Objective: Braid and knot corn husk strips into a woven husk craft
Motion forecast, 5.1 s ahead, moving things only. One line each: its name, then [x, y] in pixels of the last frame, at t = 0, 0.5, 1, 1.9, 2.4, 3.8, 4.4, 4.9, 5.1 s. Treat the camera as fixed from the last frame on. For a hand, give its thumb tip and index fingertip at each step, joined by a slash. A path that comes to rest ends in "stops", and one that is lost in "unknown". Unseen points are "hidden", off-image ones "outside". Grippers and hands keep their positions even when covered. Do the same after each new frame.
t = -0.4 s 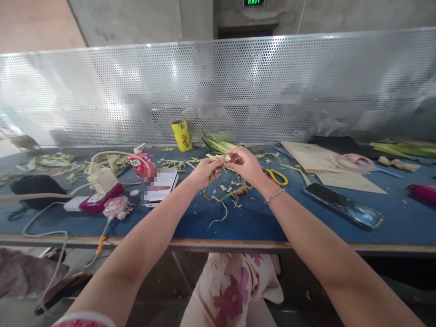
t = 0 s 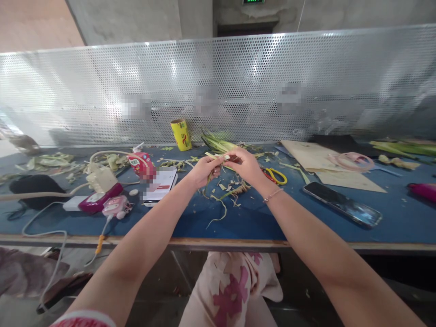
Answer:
left hand: [228, 158]/[223, 165] [230, 162]/[223, 168] [227, 162]/[223, 168] [228, 164]/[225, 166] [222, 165]/[225, 163] [228, 163]/[225, 161] stops
right hand: [220, 163]/[224, 159] [223, 160]/[231, 167] [225, 162]/[233, 169] [228, 160]/[235, 167] [223, 156]/[232, 165] [228, 158]/[235, 166] [228, 158]/[236, 166] [225, 160]/[234, 166] [226, 160]/[232, 167]

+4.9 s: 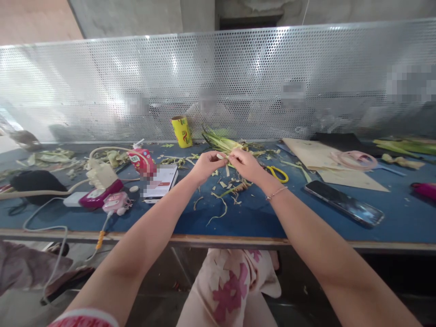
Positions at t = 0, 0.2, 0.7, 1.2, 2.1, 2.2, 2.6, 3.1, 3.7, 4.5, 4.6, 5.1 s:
pale green braided corn husk piece: [225, 159] [226, 159] [226, 158] [225, 158] [224, 161] [224, 161] [223, 160] [216, 159] [216, 161] [214, 161] [214, 160] [221, 157]
left hand: [232, 161]/[228, 160] [232, 161]/[228, 161] [229, 161]/[226, 159] [223, 160]/[225, 159] [229, 160]/[229, 164] [229, 161]/[230, 164] [231, 163]/[228, 164] [225, 158]/[221, 158] stops
right hand: [226, 156]/[235, 164] [226, 157]/[233, 165] [227, 159]/[233, 164] [224, 154]/[232, 160] [229, 158]/[234, 163] [230, 158]/[234, 164] [228, 159]/[235, 166] [234, 160]/[233, 167] [233, 187]/[232, 189] [231, 199]/[230, 198] [227, 190]/[227, 191] [224, 163]/[225, 160]

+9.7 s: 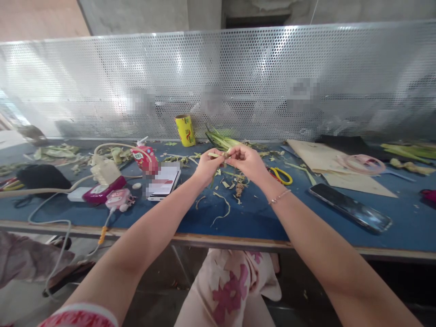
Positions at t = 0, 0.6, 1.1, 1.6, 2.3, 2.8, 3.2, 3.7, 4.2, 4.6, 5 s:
left hand: [231, 155]/[219, 159] [231, 155]/[220, 159] [231, 159]/[223, 161] [227, 162]/[226, 163] [227, 160]/[224, 161] [225, 160]/[222, 160] [226, 160]/[222, 162] [221, 161]/[222, 162] [224, 161]/[221, 162] [227, 162]/[223, 163] [227, 164]/[226, 166]
right hand: [223, 160]/[230, 156] [228, 158]/[231, 161] [233, 158]/[236, 156] [231, 155]/[234, 153] [227, 157]/[232, 159] [226, 156]/[227, 160] [225, 159]/[228, 161] [228, 159]/[223, 163] [232, 160]/[229, 162] [235, 156]/[235, 156] [233, 155]/[235, 155]

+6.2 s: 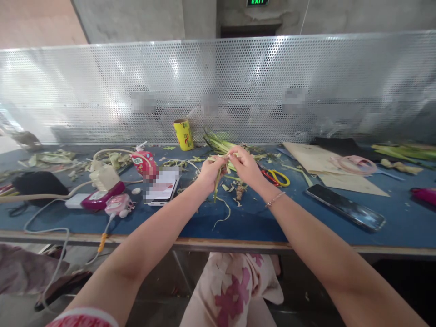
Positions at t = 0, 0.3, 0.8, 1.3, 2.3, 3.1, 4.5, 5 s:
pale green braided corn husk piece: [222, 166] [222, 167] [224, 165] [224, 165] [222, 163] [222, 163] [224, 158] [223, 157]
left hand: [231, 158]/[222, 163] [229, 157]/[225, 159] [229, 154]/[225, 158] [232, 156]/[226, 159] [222, 155]/[219, 157] [226, 157]/[221, 160] [231, 159]/[225, 154] [230, 158]/[221, 153]
right hand: [229, 156]/[228, 158] [227, 153]/[227, 156] [227, 153]/[227, 155] [229, 157]/[226, 158] [225, 161]/[227, 165] [225, 164]/[229, 169] [229, 160]/[236, 165] [226, 160]/[234, 165]

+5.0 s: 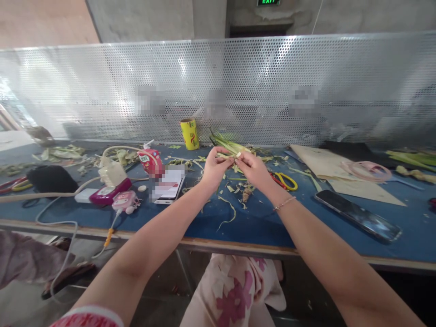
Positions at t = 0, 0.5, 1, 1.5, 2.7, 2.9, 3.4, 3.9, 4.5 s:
left hand: [237, 159]/[228, 154] [235, 158]/[232, 157] [237, 157]/[234, 160] [233, 158]/[234, 161] [230, 152]/[227, 160] [231, 154]/[229, 160] [234, 158]/[229, 158] [236, 161]/[226, 152] [240, 160]/[240, 157]

